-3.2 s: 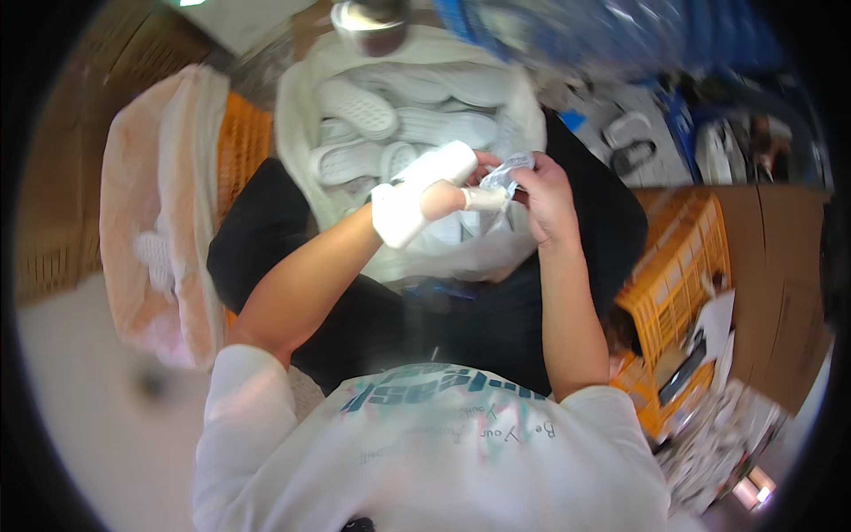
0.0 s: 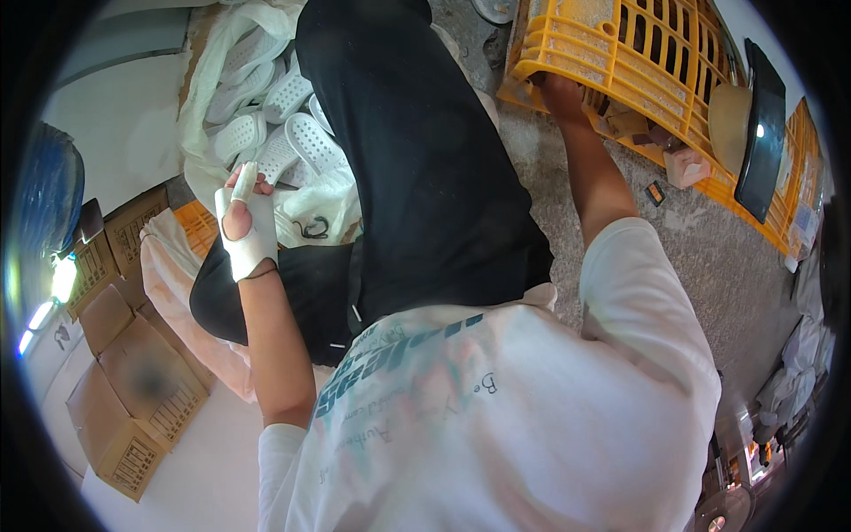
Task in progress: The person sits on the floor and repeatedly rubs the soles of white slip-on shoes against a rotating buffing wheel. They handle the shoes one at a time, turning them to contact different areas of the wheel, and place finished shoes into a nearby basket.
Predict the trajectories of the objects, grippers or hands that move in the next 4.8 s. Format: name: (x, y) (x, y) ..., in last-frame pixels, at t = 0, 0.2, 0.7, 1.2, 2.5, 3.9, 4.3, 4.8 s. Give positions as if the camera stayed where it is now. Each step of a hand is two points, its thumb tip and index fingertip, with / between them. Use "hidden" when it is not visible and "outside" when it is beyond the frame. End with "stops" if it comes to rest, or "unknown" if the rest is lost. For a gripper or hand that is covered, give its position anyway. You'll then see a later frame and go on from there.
white shoe sole: hidden hidden hidden hidden (264, 148) (143, 142) (155, 127) (148, 145)
left hand: (237, 193)/(248, 164) (241, 189)/(249, 165) (235, 191)/(249, 165) (279, 154)/(287, 137) (197, 166)/(198, 147) (101, 217)/(92, 180) (101, 212)/(94, 182) (103, 222)/(102, 179)
right hand: (537, 66)/(547, 45) (534, 52)/(542, 32) (541, 56)/(547, 39) (555, 152)/(544, 151) (311, 151)/(301, 109) (147, 68)/(162, 33) (185, 41)/(212, 16) (158, 49)/(189, 24)

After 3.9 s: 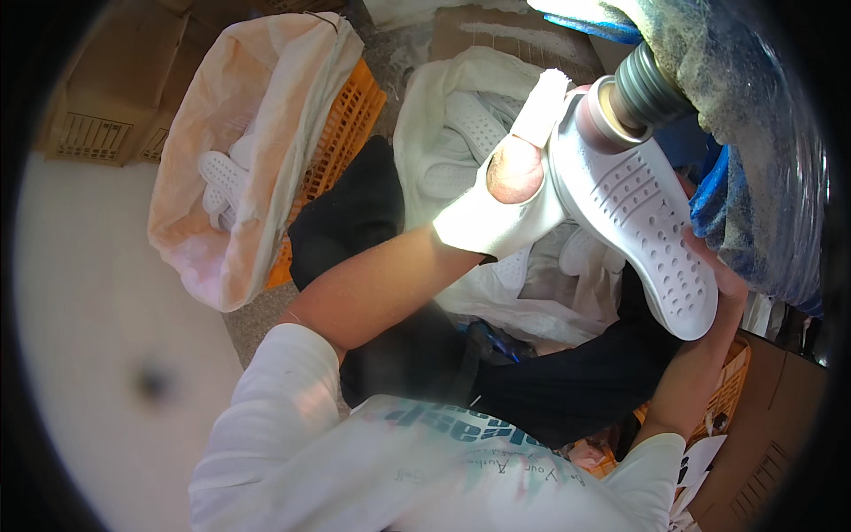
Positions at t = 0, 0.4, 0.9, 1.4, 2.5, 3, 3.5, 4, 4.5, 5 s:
white shoe sole: (636, 219) (637, 223) (630, 224) (624, 222) (573, 159) (637, 180) (589, 215) (570, 112) (529, 84) (572, 210)
left hand: (536, 74)/(615, 90) (548, 80)/(613, 97) (534, 85)/(602, 105) (558, 85)/(618, 95) (547, 111)/(543, 77) (576, 102)/(586, 80) (589, 117)/(608, 107) (511, 29)/(535, 27) (478, 33)/(490, 28) (503, 81)/(540, 69)
right hand: (692, 228)/(689, 183) (683, 240)/(677, 220) (697, 236)/(692, 236) (690, 251)/(669, 220) (627, 120)/(635, 104) (700, 245)/(707, 234) (610, 320)/(626, 259) (638, 184)/(628, 146) (593, 154)/(593, 120) (627, 357)/(633, 292)

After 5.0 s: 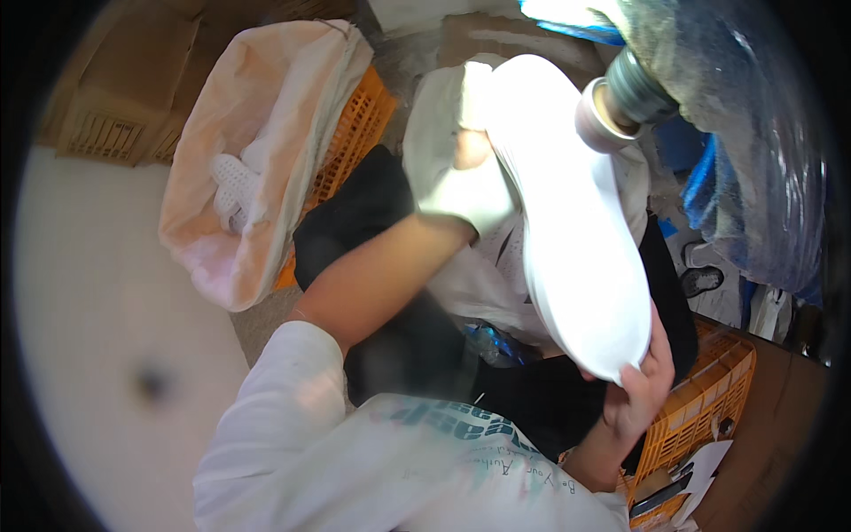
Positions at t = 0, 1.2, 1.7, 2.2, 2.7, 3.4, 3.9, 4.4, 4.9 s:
white shoe sole: (574, 219) (525, 165) (213, 148) (213, 148) hidden hidden hidden hidden hidden
white shoe sole: hidden hidden (533, 246) (583, 211) (612, 212) (602, 223) (637, 229) stops
left hand: (503, 91)/(541, 78) (450, 103)/(503, 97) (451, 97)/(491, 98) (538, 159)/(527, 156) (505, 67)/(548, 63) (507, 91)/(569, 104) (544, 91)/(621, 109) (546, 89)/(609, 104) (543, 72)/(616, 90)
right hand: (627, 369)/(635, 302) (597, 266)/(588, 229) (536, 239)/(554, 216) (625, 230)/(650, 201) (657, 312)/(671, 283) (649, 245)/(640, 191) (699, 233)/(701, 194) (684, 254)/(671, 225) (685, 248)/(669, 231)

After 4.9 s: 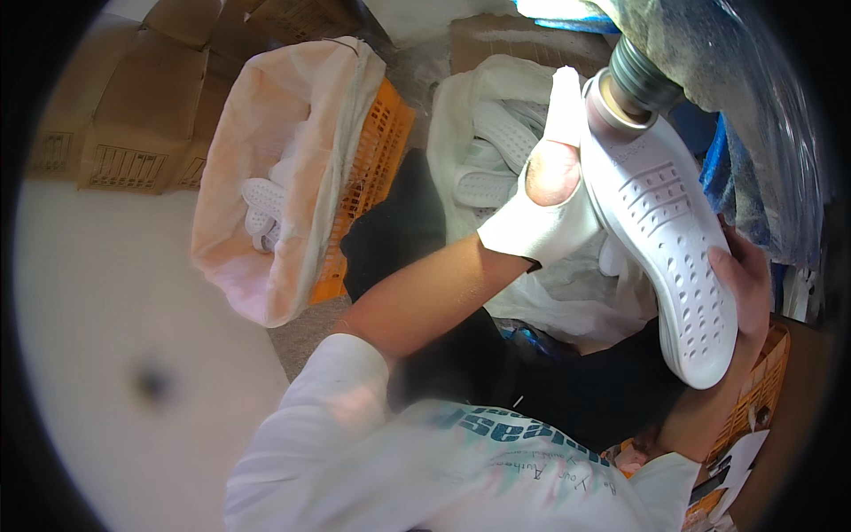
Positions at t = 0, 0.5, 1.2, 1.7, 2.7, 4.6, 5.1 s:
white shoe sole: (661, 233) (629, 219) (616, 141) (664, 185) (606, 115) (353, 114) (266, 159)
white shoe sole: hidden hidden hidden hidden hidden (610, 247) (636, 218)
left hand: (559, 79)/(635, 90) (560, 108)/(594, 75) (580, 90)/(570, 16) (560, 72)/(590, 57) (512, 34)/(545, 32) (395, 69)/(433, 58) (499, 89)/(523, 106)
right hand: (713, 247)/(698, 227) (683, 218)/(654, 205) (678, 87)/(671, 62) (744, 249)/(753, 229) (687, 200)/(668, 154) (598, 184)/(608, 175) (612, 236)/(623, 238)

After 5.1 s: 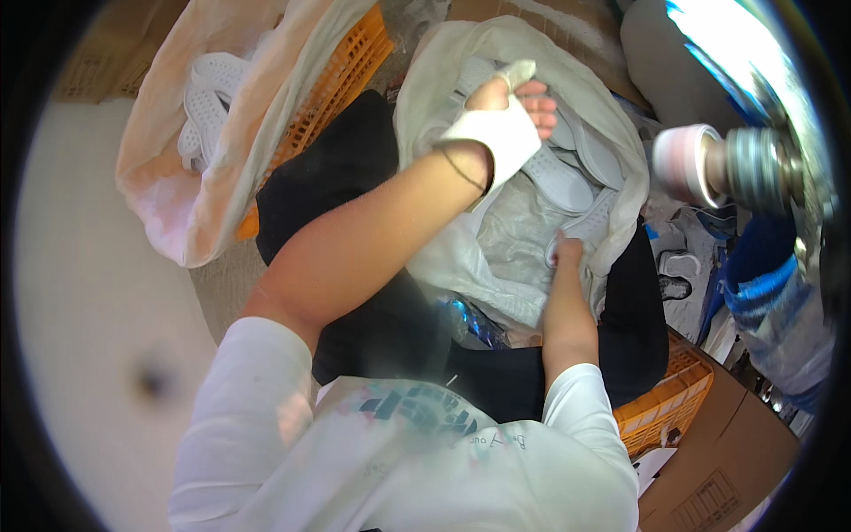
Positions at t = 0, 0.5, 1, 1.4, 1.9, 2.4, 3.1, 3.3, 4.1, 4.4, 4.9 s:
white shoe sole: (586, 223) (558, 242) (595, 198) (656, 200) (668, 270) (665, 267) (670, 266) (679, 262) (657, 197) (684, 166) (639, 259)
left hand: (524, 64)/(538, 89) (553, 179)/(542, 165) (568, 59)/(586, 69) (590, 39)/(639, 64) (621, 78)/(694, 145) (664, 126)/(698, 138) (650, 101)/(698, 139) (681, 128)/(708, 122) (645, 133)/(646, 63) (668, 109)/(682, 74) (660, 125)/(682, 127)
right hand: (558, 233)/(567, 238) (572, 219)/(573, 210) (627, 276)/(630, 246) (691, 296)/(683, 274) (691, 275)/(677, 209) (693, 269)/(685, 215) (687, 284)/(690, 249) (697, 287)/(685, 246) (717, 145)/(696, 107) (729, 169)/(714, 130) (594, 390)/(625, 336)

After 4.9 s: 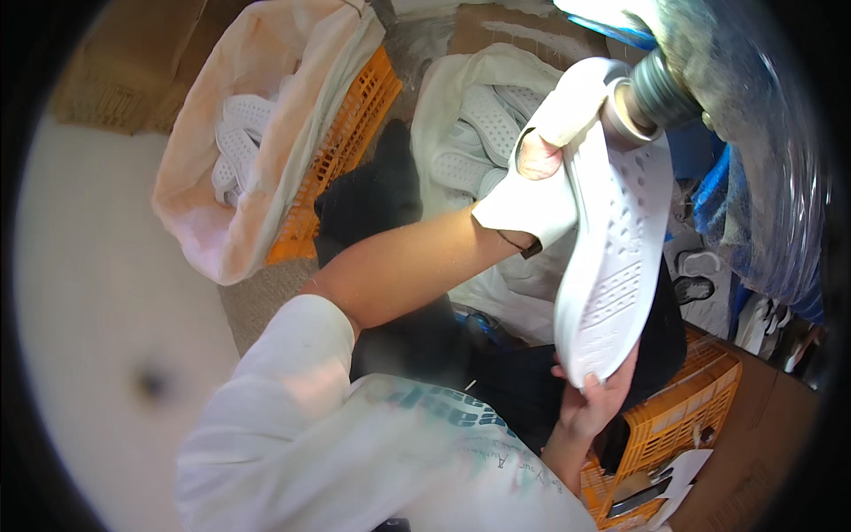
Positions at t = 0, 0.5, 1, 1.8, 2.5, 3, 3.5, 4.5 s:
white shoe sole: (614, 233) (608, 173) (556, 88) (601, 244) (290, 84) (244, 142) stops
white shoe sole: hidden hidden hidden hidden (548, 180) (548, 180) (564, 191) (566, 197)
left hand: (591, 102)/(615, 98) (561, 59)/(589, 58) (495, 17)/(524, 12) (543, 81)/(586, 88) (356, 39)/(400, 19) (528, 102)/(536, 117) (551, 223)/(545, 196) (573, 214)/(599, 167)
right hand: (596, 372)/(628, 321) (650, 257)/(639, 204) (625, 173)/(625, 138) (623, 396)/(644, 322) (576, 202)/(581, 197) (602, 217)/(609, 212) (596, 213)/(610, 203) (611, 211)/(615, 199)

